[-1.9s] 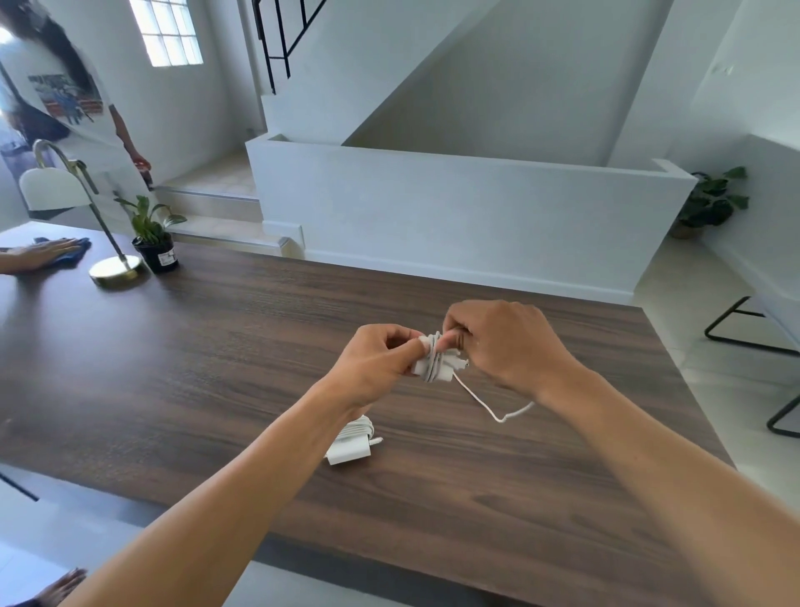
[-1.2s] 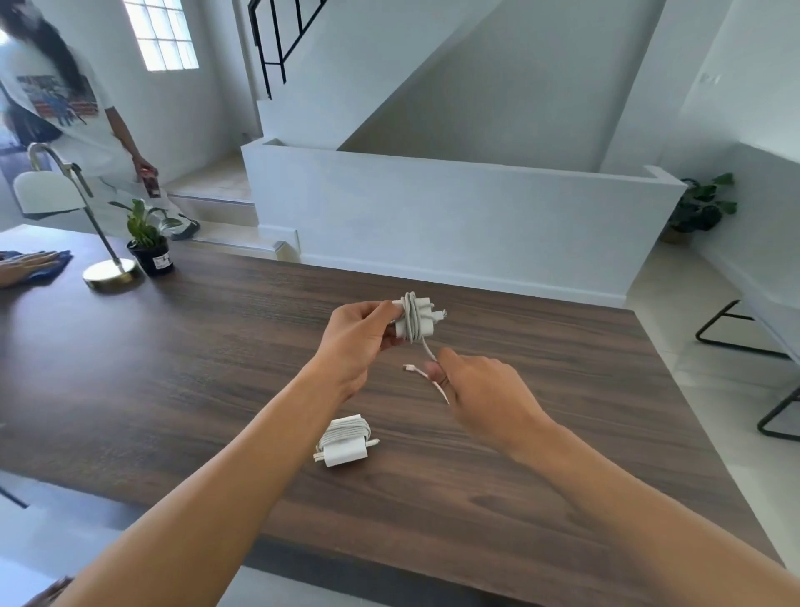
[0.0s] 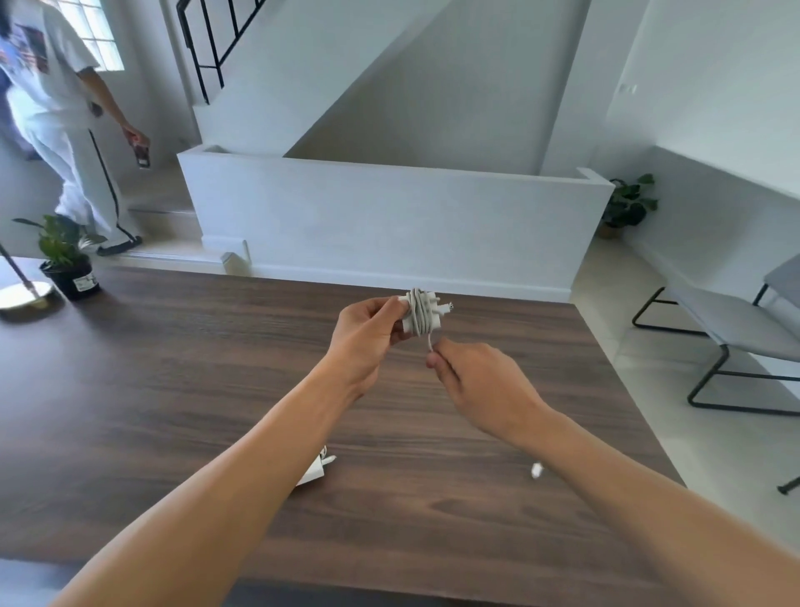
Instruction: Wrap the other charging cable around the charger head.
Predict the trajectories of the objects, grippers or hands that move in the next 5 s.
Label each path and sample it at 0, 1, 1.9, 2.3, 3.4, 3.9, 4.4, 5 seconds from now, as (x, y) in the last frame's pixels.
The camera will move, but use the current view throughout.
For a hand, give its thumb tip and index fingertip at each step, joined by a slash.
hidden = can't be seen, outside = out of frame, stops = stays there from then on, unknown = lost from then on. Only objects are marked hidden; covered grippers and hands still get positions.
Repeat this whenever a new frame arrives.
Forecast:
small white charger with wrapped cable: (422, 312) (415, 345) (401, 368) (399, 368) (375, 352) (389, 362) (385, 354) (368, 356)
left hand: (406, 302)/(418, 308) (396, 335)/(410, 335) (392, 358)/(394, 357) (380, 359)/(394, 359) (360, 352)/(372, 332) (379, 362)/(388, 344) (376, 356)/(379, 335) (362, 358)/(360, 340)
right hand: (428, 352)/(435, 365) (430, 323)/(421, 339) (407, 330)/(411, 343) (407, 351)/(396, 373) (399, 394)/(399, 393) (411, 365)/(400, 356) (411, 354)/(400, 341) (380, 364)/(382, 346)

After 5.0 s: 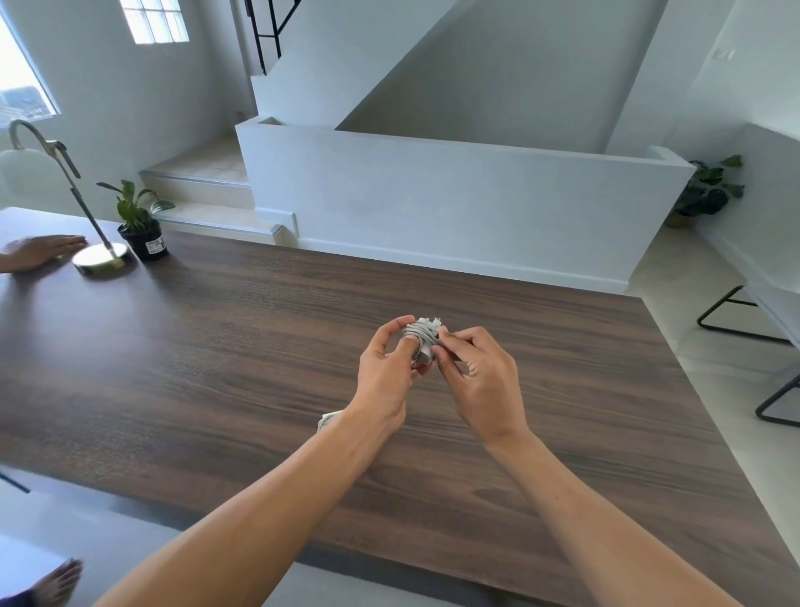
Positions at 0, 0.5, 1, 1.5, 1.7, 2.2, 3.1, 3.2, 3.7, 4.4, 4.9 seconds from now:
small white charger with wrapped cable: (424, 338) (416, 343) (415, 345) (421, 346) (422, 344) (423, 354) (419, 361) (415, 363) (395, 374) (356, 389) (353, 391)
left hand: (418, 339)/(417, 321) (415, 347)/(412, 328) (416, 352)/(410, 334) (419, 353)/(416, 336) (420, 351)/(418, 332) (417, 355)/(418, 337) (415, 359)/(419, 343) (409, 361)/(412, 342) (385, 393)/(389, 361) (347, 403)/(347, 379) (328, 406)/(337, 387)
right hand: (437, 347)/(439, 329) (434, 347)/(432, 338) (434, 348)/(432, 342) (444, 347)/(438, 341) (446, 342)/(439, 336) (447, 354)/(438, 348) (431, 366)/(426, 345) (426, 376)/(429, 332) (403, 395)/(403, 360) (365, 400)/(362, 380) (392, 389)/(382, 378)

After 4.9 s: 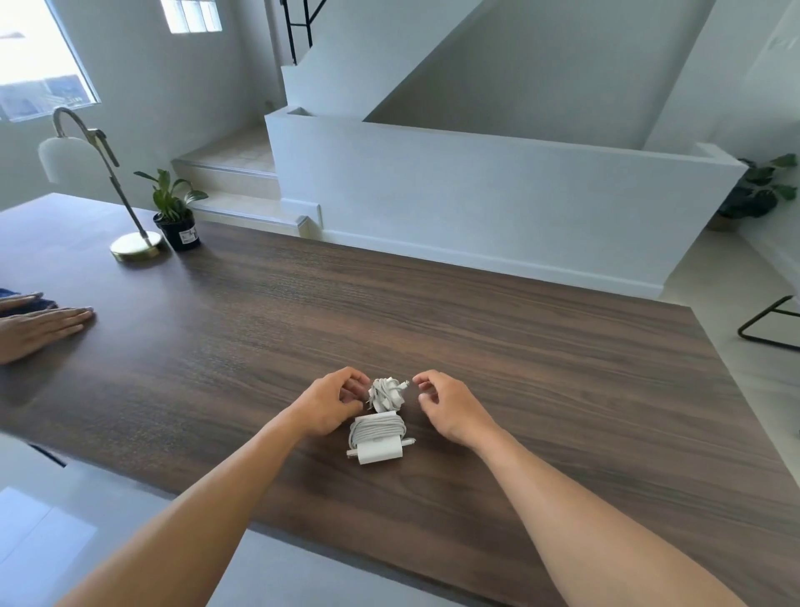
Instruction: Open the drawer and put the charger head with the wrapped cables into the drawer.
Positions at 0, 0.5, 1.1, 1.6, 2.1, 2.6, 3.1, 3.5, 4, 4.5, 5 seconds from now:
black drawer with white interior: hidden (250, 515) (250, 515) (250, 515) (250, 515) (250, 515) (254, 509) (255, 512) (246, 535) (224, 588) (218, 591)
left hand: (357, 409)/(367, 390) (332, 397)/(316, 424) (221, 606)/outside outside (218, 598)/(215, 591) (258, 515)/(246, 516) (244, 511)/(246, 515) (241, 517)/(244, 523) (209, 581)/(208, 582) outside outside
right hand: (424, 395)/(413, 382) (398, 391)/(416, 420) (299, 586)/outside outside (227, 561)/(236, 544) (253, 515)/(252, 516) (265, 529)/(259, 511) (269, 543)/(262, 513) (258, 596)/(269, 592) outside outside

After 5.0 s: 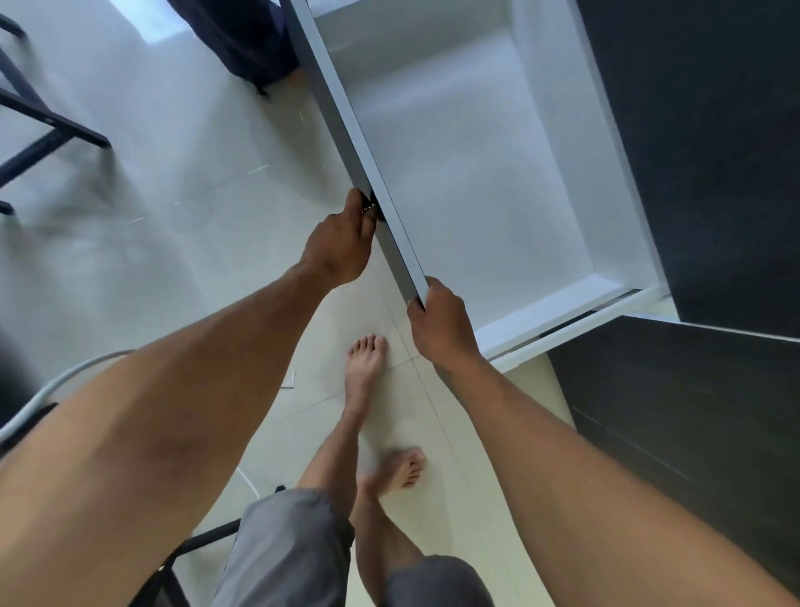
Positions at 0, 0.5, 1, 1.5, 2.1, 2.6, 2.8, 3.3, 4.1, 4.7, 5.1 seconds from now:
small white charger with wrapped cable: hidden hidden hidden hidden hidden hidden hidden hidden hidden (718, 382) (559, 279)
large white charger with wrapped cable: hidden hidden hidden hidden hidden hidden hidden hidden hidden (535, 240) (510, 189)
black drawer with white interior: (469, 188) (448, 173) (450, 183) stops
left hand: (369, 210)/(362, 214) (399, 230)/(386, 272) unknown
right hand: (416, 298)/(423, 281) (495, 350)/(479, 380) unknown

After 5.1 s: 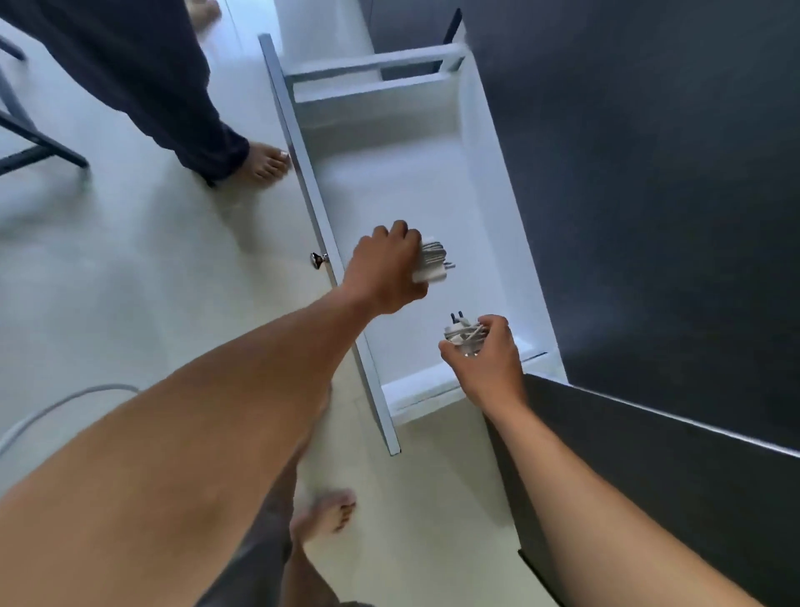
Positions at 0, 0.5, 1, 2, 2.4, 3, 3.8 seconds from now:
small white charger with wrapped cable: (465, 335) (436, 324) (440, 328) (440, 328) (440, 328) (440, 328) hidden
large white charger with wrapped cable: (429, 260) (417, 265) (411, 273) (404, 297) (404, 297) (404, 297) hidden
black drawer with white interior: (406, 213) (406, 213) (406, 213) (416, 239) (423, 231) (456, 220) (482, 219)
left hand: (422, 282)/(410, 244) (395, 277)/(401, 246) (396, 279)/(394, 250) (359, 321)/(353, 331) (385, 302)/(370, 329) (449, 257)/(452, 293) (516, 245)/(508, 263)
right hand: (444, 341)/(478, 318) (419, 333)/(444, 315) (422, 350)/(452, 312) (420, 405)/(363, 410) (464, 376)/(404, 373) (548, 370)/(467, 349) (610, 396)/(547, 342)

